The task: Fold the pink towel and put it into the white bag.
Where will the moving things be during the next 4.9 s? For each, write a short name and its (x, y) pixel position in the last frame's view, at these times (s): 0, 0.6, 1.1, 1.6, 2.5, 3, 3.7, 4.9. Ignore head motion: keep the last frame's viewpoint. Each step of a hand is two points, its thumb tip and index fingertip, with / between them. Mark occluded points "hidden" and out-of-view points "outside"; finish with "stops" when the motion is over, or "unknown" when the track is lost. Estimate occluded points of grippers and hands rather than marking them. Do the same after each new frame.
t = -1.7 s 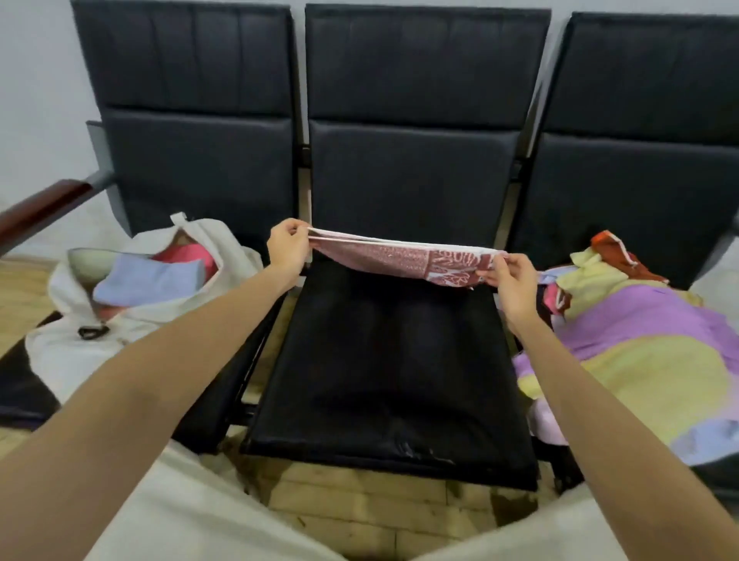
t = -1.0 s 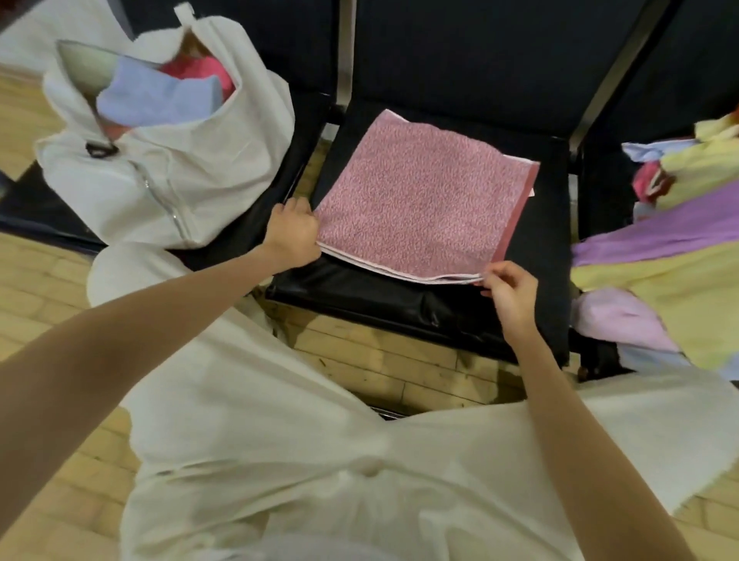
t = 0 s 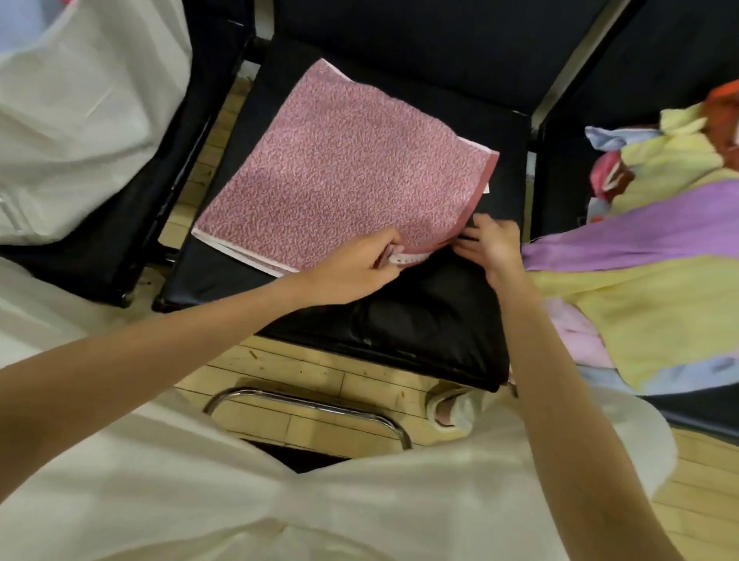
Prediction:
pink patterned towel: (346, 176) (348, 187) (308, 187) (306, 183) (319, 178) (331, 221) (342, 207) (335, 246)
left hand: (393, 267)/(395, 262) (372, 293)/(381, 287) (278, 256)/(294, 240) (223, 222)/(204, 226) (247, 269)/(253, 228) (278, 282)/(279, 277) (305, 207)/(284, 206) (291, 251)/(294, 235)
right hand: (471, 218)/(462, 223) (489, 160)/(495, 164) (381, 85)/(373, 100) (325, 91)/(324, 101) (318, 272)/(315, 276) (376, 288)/(372, 294) (381, 227)/(390, 243) (383, 264)/(389, 277)

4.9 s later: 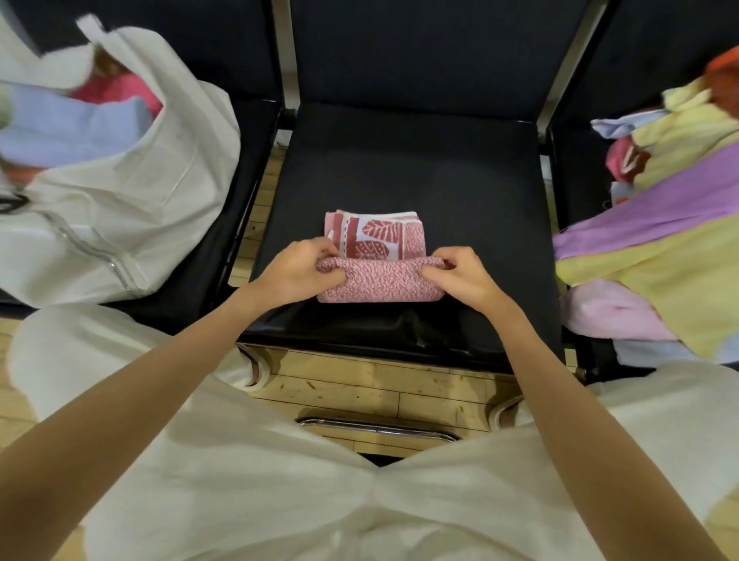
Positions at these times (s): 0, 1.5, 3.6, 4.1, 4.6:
pink patterned towel: (379, 261) (374, 263) (39, 112) (51, 89) (61, 66)
left hand: (342, 272)/(342, 258) (339, 250)/(329, 262) outside outside outside
right hand: (423, 272)/(432, 282) (412, 250)/(423, 265) (26, 84)/(46, 98) unknown

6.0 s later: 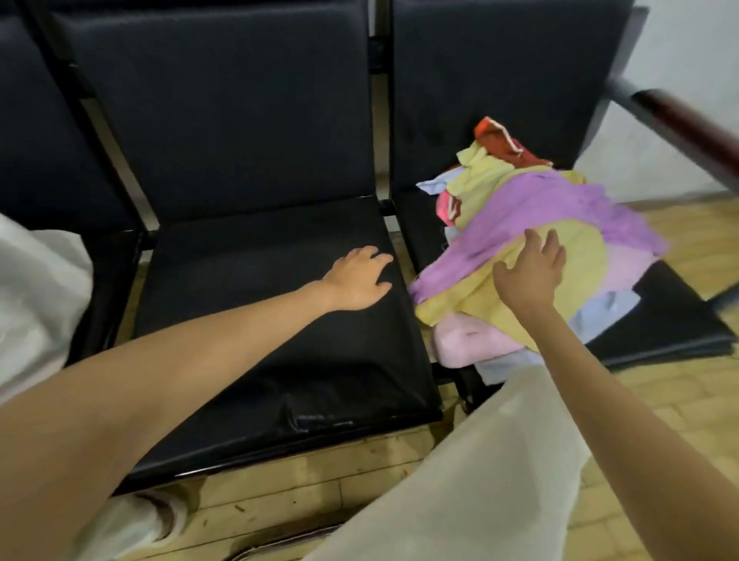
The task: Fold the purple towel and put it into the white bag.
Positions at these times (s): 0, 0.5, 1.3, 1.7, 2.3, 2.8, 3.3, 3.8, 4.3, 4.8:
purple towel: (531, 208) (566, 202) (456, 200) (301, 281) (243, 346) (261, 341) (217, 333) (177, 283) (181, 304) (173, 306)
left hand: (389, 282)/(390, 252) (526, 227)/(514, 214) (388, 140)/(396, 143) (235, 238)/(240, 242) (149, 342)/(148, 334) (205, 345)/(205, 351) (111, 249)/(108, 260) (1, 107)/(9, 110) (42, 216)/(66, 223) (27, 261)/(21, 266)
right hand: (501, 265)/(531, 235) (537, 260)/(535, 252) (523, 203)/(527, 180) (390, 211)/(381, 209) (295, 315)/(291, 297) (340, 335)/(345, 335) (345, 311)/(331, 310) (299, 260)/(294, 265) (315, 288)/(312, 290) (274, 260)/(274, 250)

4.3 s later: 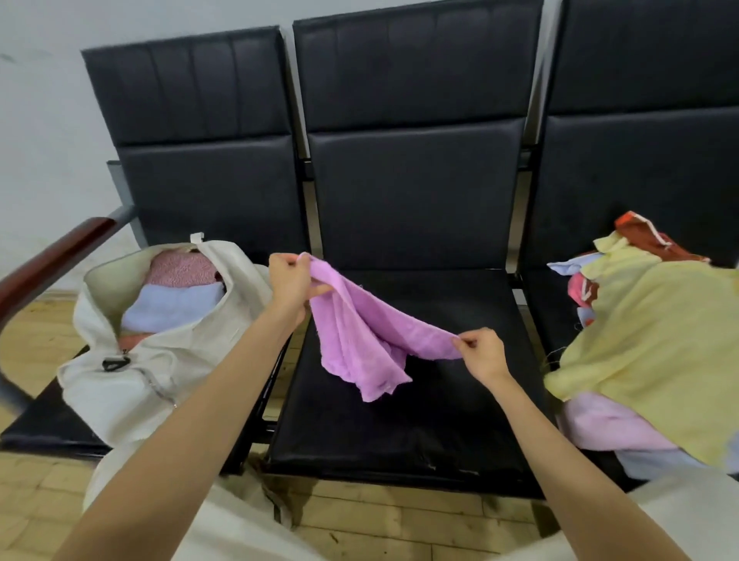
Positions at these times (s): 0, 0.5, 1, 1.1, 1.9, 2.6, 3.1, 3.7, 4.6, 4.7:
purple towel: (369, 332) (356, 335) (346, 345) (345, 347) (365, 348) (355, 289) (373, 305) (414, 221) (400, 367) (403, 366)
left hand: (307, 260)/(317, 266) (275, 286)/(271, 289) (264, 311)/(262, 313) (261, 313)/(258, 314) (271, 333)/(272, 334) (231, 187)/(231, 183) (253, 215)/(253, 216) (295, 187)/(313, 184) (297, 434)/(297, 430) (328, 437)/(327, 425)
right hand: (456, 341)/(451, 343) (424, 312)/(424, 304) (394, 368)/(393, 366) (387, 370)/(388, 367) (440, 312)/(439, 312) (485, 242)/(488, 241) (491, 239)/(482, 241) (544, 194)/(533, 188) (486, 439)/(481, 434) (484, 443)/(479, 433)

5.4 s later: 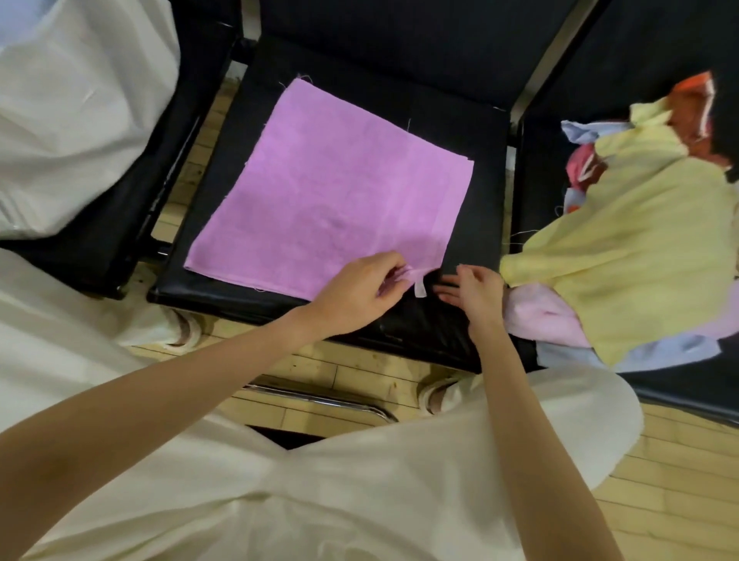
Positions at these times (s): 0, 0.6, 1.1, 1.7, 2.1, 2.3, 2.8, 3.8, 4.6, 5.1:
purple towel: (335, 197) (328, 203) (323, 202) (332, 199) (322, 187) (315, 184) (322, 199) (330, 211) (329, 208) (336, 237)
left hand: (413, 277)/(395, 280) (369, 271)/(361, 271) (245, 241)/(231, 240) (189, 241)/(180, 225) (202, 266)/(218, 257) (208, 277)/(227, 259) (246, 285)/(244, 278) (270, 224)/(261, 206) (269, 252)/(266, 264) (274, 200)/(255, 179)
right hand: (460, 267)/(450, 270) (445, 165)/(451, 162) (343, 79)/(342, 87) (291, 121)/(295, 118) (300, 295)/(291, 280) (307, 299)/(296, 285) (337, 295)/(344, 297) (363, 237)/(373, 233) (362, 272)/(354, 275) (370, 221)/(369, 237)

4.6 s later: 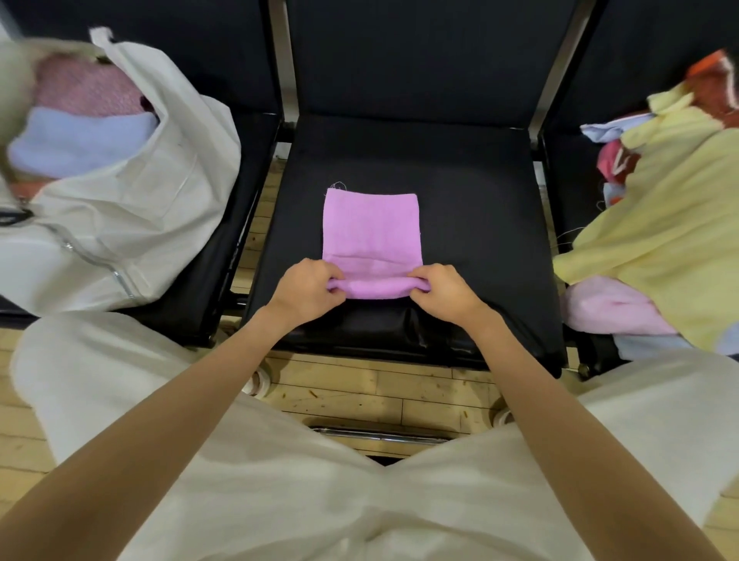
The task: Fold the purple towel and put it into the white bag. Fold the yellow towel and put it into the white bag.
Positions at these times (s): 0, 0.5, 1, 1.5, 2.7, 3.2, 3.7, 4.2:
purple towel: (372, 248) (381, 273) (383, 274) (372, 272) (135, 114) (156, 159) (124, 144) (124, 144)
left hand: (334, 285)/(332, 297) (334, 239)/(315, 225) (340, 259)/(324, 245) (339, 263)/(326, 270) outside (25, 130)/(30, 123) (154, 142)/(139, 100) (428, 166)/(428, 123)
right hand: (420, 292)/(412, 297) (420, 243)/(420, 259) (420, 259)/(425, 261) (399, 255)/(409, 253) (75, 87)/(90, 66) (108, 137)/(107, 77) (237, 132)/(239, 87) (532, 200)/(554, 161)

